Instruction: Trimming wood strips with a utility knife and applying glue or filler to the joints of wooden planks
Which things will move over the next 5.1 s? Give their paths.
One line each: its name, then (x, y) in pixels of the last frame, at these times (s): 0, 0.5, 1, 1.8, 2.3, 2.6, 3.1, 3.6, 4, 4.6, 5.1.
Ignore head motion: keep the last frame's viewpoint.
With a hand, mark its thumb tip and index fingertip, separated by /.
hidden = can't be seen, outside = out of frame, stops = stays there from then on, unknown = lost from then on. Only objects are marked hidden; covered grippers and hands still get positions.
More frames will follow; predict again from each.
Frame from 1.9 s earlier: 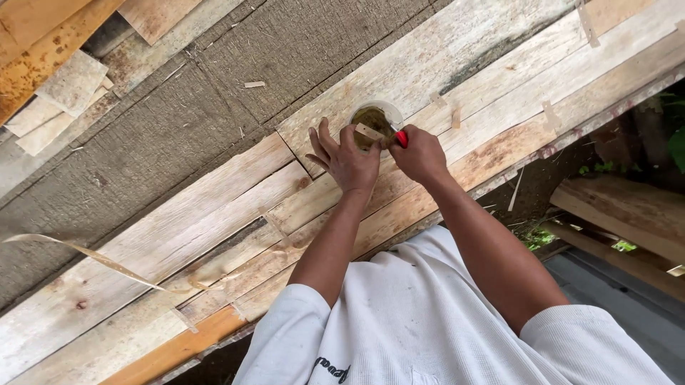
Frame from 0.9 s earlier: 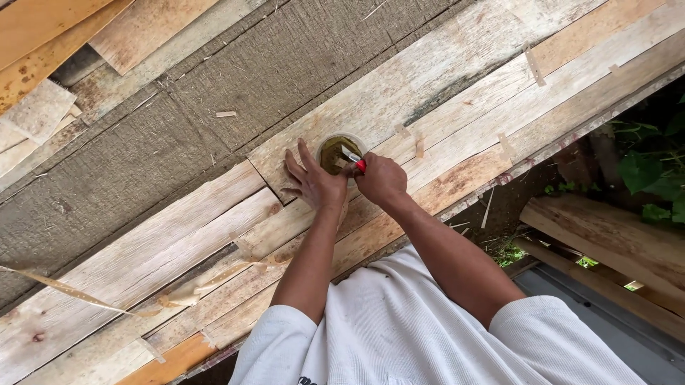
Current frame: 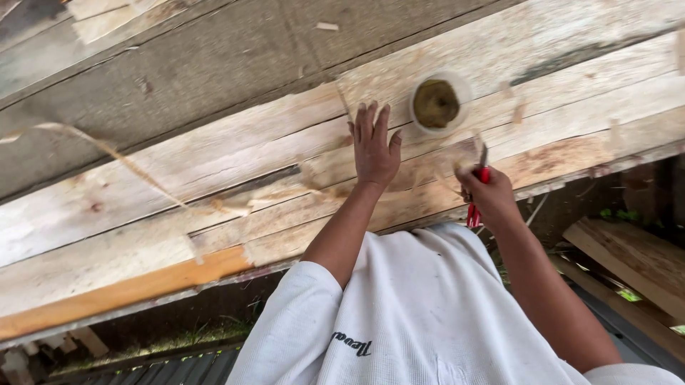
red utility knife: (481, 180) (409, 196) (388, 168) (383, 175) (377, 170) (377, 172) (378, 172) (380, 171) (379, 169) (431, 184) (461, 177)
long tan paper tape strip: (219, 205) (218, 209) (212, 204) (218, 202) (214, 200) (217, 200) (217, 201) (216, 201) (217, 198) (221, 192) (225, 175)
left hand: (403, 130)/(388, 107) (347, 168)/(345, 158) (344, 145)/(350, 124) (343, 146)/(351, 122) (344, 146)/(353, 121) (342, 147)/(354, 125) (343, 149)/(352, 124) (339, 151)/(330, 114) (339, 148)/(335, 115) (321, 139)/(326, 117) (319, 148)/(324, 124)
right hand: (462, 172)/(464, 176) (387, 182)/(390, 193) (372, 157)/(374, 170) (365, 161)/(368, 172) (362, 153)/(364, 162) (361, 156)/(363, 166) (362, 155)/(362, 165) (366, 152)/(367, 162) (364, 150)/(365, 160) (419, 170)/(418, 179) (451, 163)/(500, 156)

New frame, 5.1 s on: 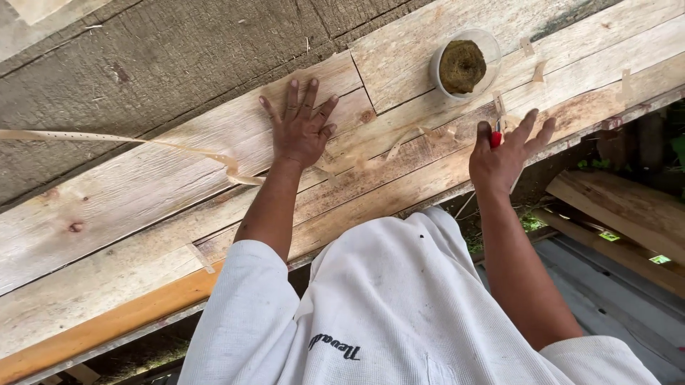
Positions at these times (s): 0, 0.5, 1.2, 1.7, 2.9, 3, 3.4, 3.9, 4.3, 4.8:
red utility knife: (496, 139) (396, 134) (404, 100) (414, 103) (431, 96) (436, 96) (451, 91) (414, 113) (414, 110) (420, 108)
right hand: (485, 126)/(538, 112) (374, 141)/(384, 141) (370, 125)/(362, 121) (380, 122)/(371, 118) (393, 115)/(389, 115) (400, 114)/(396, 114) (413, 108)/(411, 108) (372, 130)/(373, 127) (362, 129)/(371, 124) (379, 122)/(375, 118)

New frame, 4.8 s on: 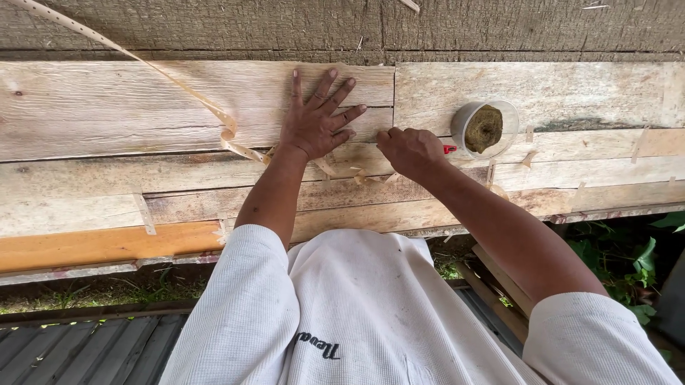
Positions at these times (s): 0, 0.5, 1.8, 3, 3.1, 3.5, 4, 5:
red utility knife: (433, 149) (455, 145) (449, 147) (443, 149) (443, 149) (439, 147) (444, 146) (448, 147)
right hand: (390, 145)/(388, 140) (424, 148)/(415, 141) (404, 147)/(404, 145) (395, 148)/(395, 143) (393, 147)/(394, 144) (391, 146)/(392, 142) (403, 146)/(399, 143) (405, 148)/(403, 141)

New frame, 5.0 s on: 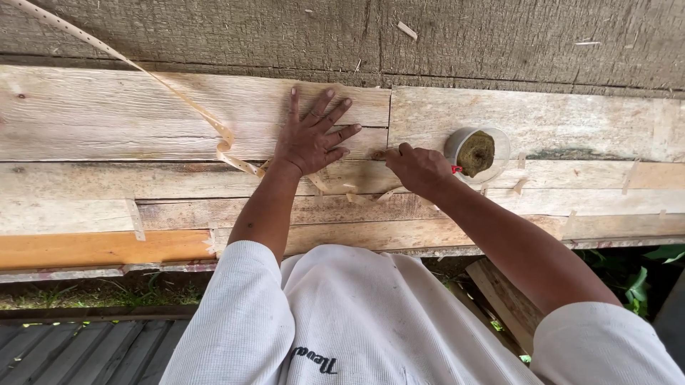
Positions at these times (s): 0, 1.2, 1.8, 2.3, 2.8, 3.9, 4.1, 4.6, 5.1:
red utility knife: (441, 168) (454, 164) (439, 164) (461, 169) (442, 162) (442, 169) (456, 168) (445, 169) (436, 166)
right hand: (398, 166)/(396, 160) (407, 164)/(410, 163) (397, 158)/(397, 158) (418, 167)/(416, 163) (392, 161)/(399, 160) (396, 168)/(397, 163) (408, 166)/(411, 163) (399, 168)/(403, 165) (391, 167)/(394, 162)

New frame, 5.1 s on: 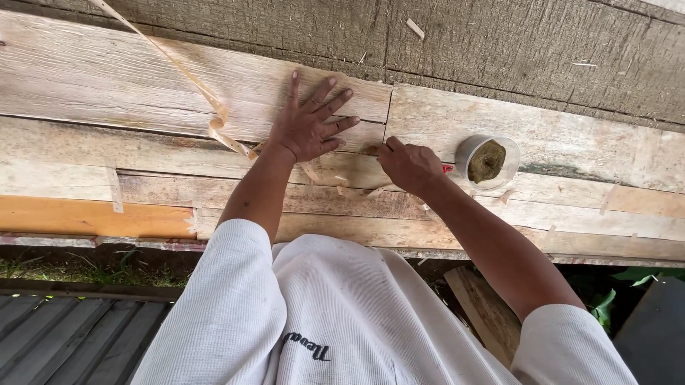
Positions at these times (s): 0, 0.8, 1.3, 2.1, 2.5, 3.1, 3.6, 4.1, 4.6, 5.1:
red utility knife: (431, 166) (439, 170) (393, 159) (416, 245) (412, 288) (366, 210) (323, 195) (411, 223) (460, 227) (446, 235)
long tan paper tape strip: (217, 122) (217, 122) (217, 122) (217, 122) (217, 122) (216, 136) (200, 140) (197, 146) (207, 144) (217, 149)
wide pale veneer sheet with a knot: (144, 83) (144, 83) (144, 83) (138, 58) (142, 51) (120, 58) (120, 58) (120, 58) (120, 58) (133, 60)
left hand: (342, 142)/(359, 118) (345, 144)/(362, 118) (344, 139)/(365, 114) (348, 138)/(362, 115) (344, 127)/(347, 110) (315, 157)/(319, 144) (246, 132)/(274, 120) (338, 177)/(340, 170) (400, 191)/(400, 184) (381, 152)/(389, 119)
right hand: (387, 162)/(390, 158) (403, 167)/(398, 160) (377, 175)/(391, 167) (417, 227)/(418, 229) (429, 274)/(424, 280) (347, 207)/(365, 191) (310, 201)/(315, 196) (410, 206)/(409, 210) (462, 210)/(463, 213) (438, 215)/(443, 214)

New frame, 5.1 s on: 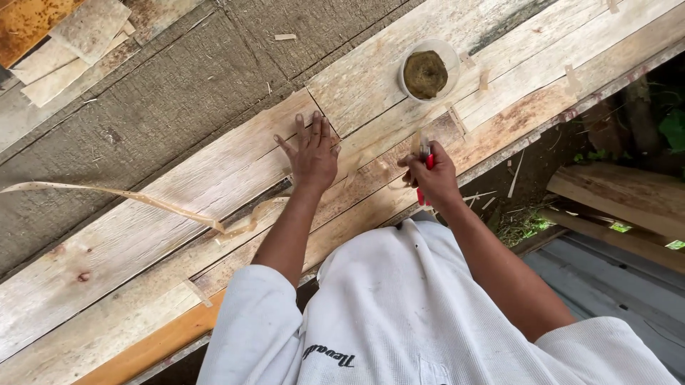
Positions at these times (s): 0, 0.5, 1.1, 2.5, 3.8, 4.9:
red utility knife: (427, 168) (413, 167) (435, 148) (465, 107) (360, 160) (363, 156)
long tan paper tape strip: (225, 230) (222, 228) (226, 230) (239, 223) (220, 230) (213, 233)
left hand: (337, 146)/(324, 119) (335, 144)/(326, 119) (359, 134)/(359, 119) (415, 105)/(440, 85) (329, 145)/(328, 122) (308, 162)/(307, 160)
right hand: (406, 158)/(411, 154) (389, 159)/(395, 158) (418, 130)/(420, 135) (440, 93)/(459, 98) (338, 150)/(342, 158) (340, 148)/(347, 151)

